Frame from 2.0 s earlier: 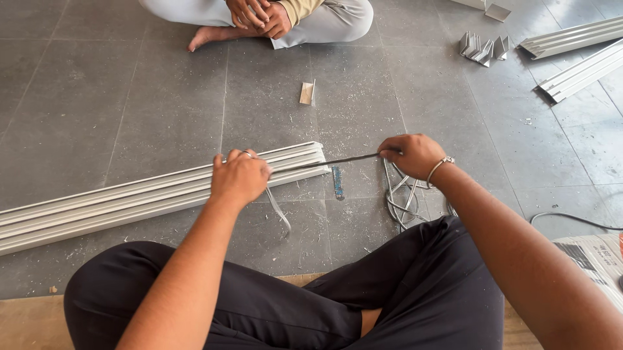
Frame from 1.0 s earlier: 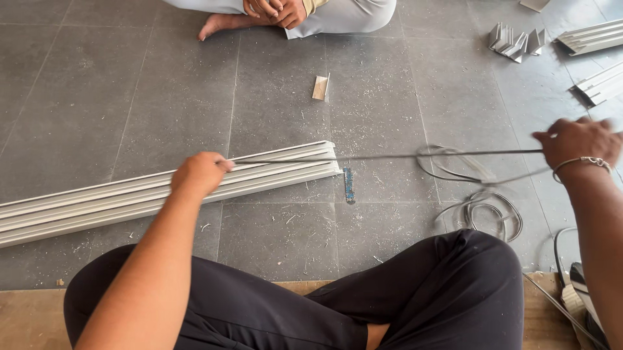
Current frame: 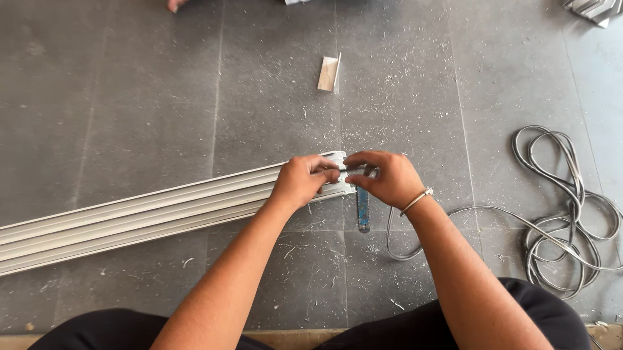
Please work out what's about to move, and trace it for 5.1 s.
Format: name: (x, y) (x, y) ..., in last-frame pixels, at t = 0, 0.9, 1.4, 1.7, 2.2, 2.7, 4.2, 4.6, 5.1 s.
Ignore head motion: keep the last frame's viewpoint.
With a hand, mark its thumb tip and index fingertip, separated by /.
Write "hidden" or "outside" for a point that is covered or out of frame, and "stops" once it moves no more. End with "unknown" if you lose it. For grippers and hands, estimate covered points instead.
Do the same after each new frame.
long grooved aluminium track: (146, 216) (146, 216) (159, 216) (160, 216) stops
left hand: (338, 174)/(336, 170) (329, 172)/(329, 166) (329, 172)/(329, 166) (329, 174)/(329, 173) (322, 174)/(327, 176) (324, 175)/(327, 176) (322, 176)/(327, 175) (324, 175)/(326, 170) (319, 176)/(320, 171)
right hand: (350, 182)/(350, 165) (342, 183)/(350, 178) (354, 172)/(349, 170) (354, 176)/(353, 173) (353, 180)/(350, 180) (355, 180)/(351, 182) (358, 178)/(350, 178) (351, 176)/(350, 176) (338, 185)/(341, 176)

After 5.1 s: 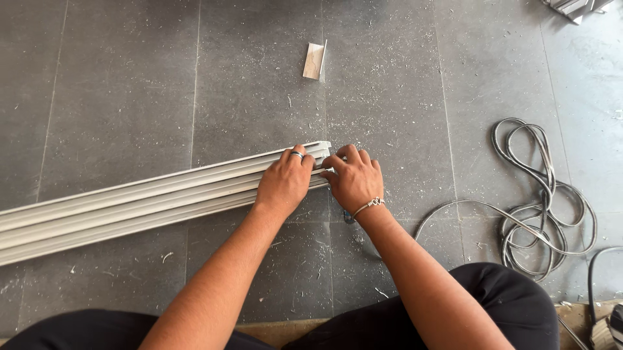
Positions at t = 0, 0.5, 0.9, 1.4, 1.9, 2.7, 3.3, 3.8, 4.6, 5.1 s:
long grooved aluminium track: (138, 204) (102, 216) (106, 214) (107, 215) (172, 191) (262, 175) (168, 182) (68, 208) (87, 206) (64, 214)
long grey weatherstrip: (545, 199) (550, 203) (549, 202) (551, 205) (545, 206) (515, 180) (472, 181) (419, 180) (425, 166) (432, 179)
left hand: (304, 165)/(305, 160) (171, 195)/(170, 190) (188, 194)/(172, 186) (189, 193)/(175, 184) (157, 195)/(134, 176) (33, 197)/(3, 183) (131, 154)/(93, 132) (233, 215)/(226, 172) (232, 212)/(226, 171) (238, 211)/(227, 169)
right hand: (323, 175)/(326, 166) (339, 178)/(342, 172) (468, 156)/(464, 142) (284, 196)/(283, 186) (356, 177)/(348, 169) (417, 170)/(420, 160) (349, 167)/(345, 160) (301, 190)/(302, 185) (351, 176)/(350, 175) (370, 183)/(369, 174)

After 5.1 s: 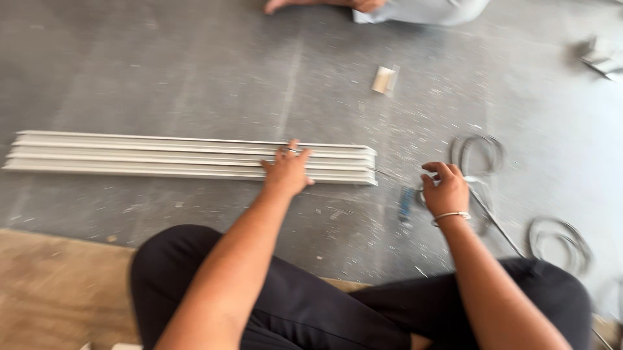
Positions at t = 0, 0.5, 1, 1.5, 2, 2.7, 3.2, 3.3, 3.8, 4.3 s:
long grooved aluminium track: (193, 158) (202, 165) (207, 169) (212, 169) (220, 173) (215, 175) (217, 173) (216, 173) (216, 172) (211, 169)
small blue cutting blade: (405, 203) (405, 203) (407, 183) (395, 180) (392, 168) (390, 166) (390, 171) (391, 166) (391, 166) (403, 177)
left hand: (312, 184)/(309, 150) (318, 188)/(316, 154) (328, 192)/(324, 158) (381, 183)/(374, 165) (396, 176)/(392, 173) (393, 172)/(388, 170) (392, 172)/(385, 169) (392, 174)/(386, 170) (392, 173)/(387, 170) (387, 154)/(382, 155)
right hand: (425, 176)/(426, 169) (397, 203)/(414, 201) (401, 189)/(400, 188) (392, 191)/(394, 185) (392, 182)/(391, 176) (391, 180)/(393, 175) (390, 178)/(393, 171) (390, 179)/(392, 173) (392, 178)/(392, 171) (405, 184)/(407, 184)

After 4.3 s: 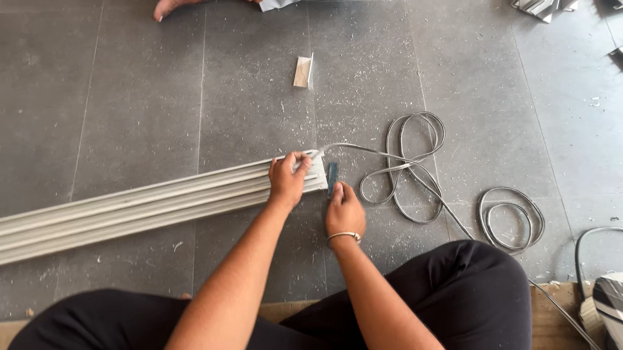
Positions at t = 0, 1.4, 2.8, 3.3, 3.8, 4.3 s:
long grooved aluminium track: (148, 205) (148, 205) (149, 211) (151, 211) (138, 210) (135, 206)
long grey weatherstrip: (409, 165) (518, 216) (511, 181) (514, 181) (514, 181) (509, 192)
small blue cutting blade: (333, 179) (329, 198) stops
left hand: (312, 157)/(309, 158) (274, 200)/(278, 191) (300, 159)/(304, 158) (300, 159)/(302, 157) (237, 171)/(237, 163) (189, 184)/(188, 180)
right hand: (337, 185)/(341, 183) (320, 193)/(319, 163) (333, 162)/(321, 161) (312, 167)/(315, 161) (314, 166)/(318, 162) (335, 168)/(337, 161)

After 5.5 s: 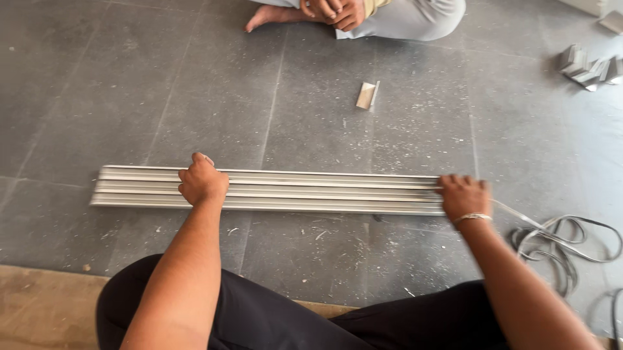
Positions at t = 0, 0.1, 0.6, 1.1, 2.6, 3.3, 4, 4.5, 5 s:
long grooved aluminium track: (287, 192) (306, 191) (323, 190) (321, 192) (166, 190) (167, 190) (168, 190) (170, 193) (177, 195)
long grey weatherstrip: (545, 233) (545, 235) (527, 214) (532, 221) (410, 212) (418, 201) (418, 193) (477, 216) (473, 230)
small blue cutting blade: (378, 217) (378, 217) (378, 217) (378, 217) (378, 217) (378, 217) (378, 217) (378, 217) (394, 202)
left hand: (217, 178)/(208, 165) (207, 176)/(198, 164) (139, 168)/(125, 158) (124, 171)/(105, 172) (302, 226)/(301, 176) unknown
right hand: (439, 190)/(443, 183) (454, 187)/(459, 183) (468, 190)/(474, 187) (466, 190)/(470, 184) (349, 194)/(350, 193) (368, 195)/(370, 194) (373, 198)/(377, 197) (422, 202)/(422, 198) (399, 207)/(406, 202)

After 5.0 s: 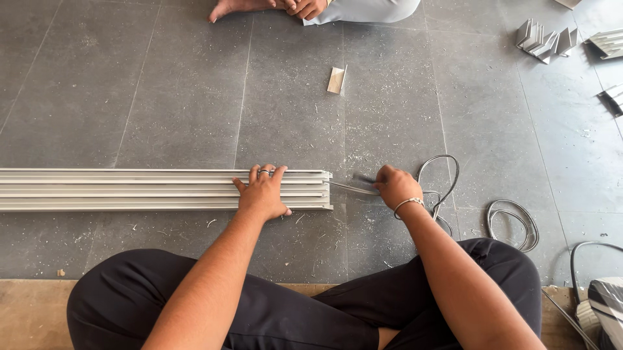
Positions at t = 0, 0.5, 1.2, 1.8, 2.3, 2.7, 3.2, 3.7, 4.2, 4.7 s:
long grooved aluminium track: (151, 190) (163, 194) (171, 195) (168, 195) (176, 195) (188, 198) (197, 196) (212, 195) stops
long grey weatherstrip: (438, 199) (438, 199) (438, 199) (438, 199) (438, 199) (438, 199) (438, 199) (454, 199) stops
small blue cutting blade: (368, 180) (347, 164) (371, 173) (370, 176) (360, 203) (366, 192) (369, 186) (365, 177) (362, 165) (361, 165)
left hand: (290, 216)/(283, 167) (306, 219)/(299, 169) (308, 217)/(299, 167) (308, 217)/(299, 167) (313, 213)/(301, 166) (327, 216)/(313, 169) (343, 195)/(330, 163) (364, 177)/(360, 174) (365, 175)/(361, 173) (363, 170)/(358, 168)
right hand: (373, 185)/(380, 180) (360, 174)/(357, 168) (376, 178)/(375, 168) (372, 180)/(369, 172) (360, 198)/(361, 194) (371, 197)/(368, 193) (370, 196)/(370, 192) (367, 188)/(366, 183) (364, 180)/(365, 176) (362, 180)/(363, 177)

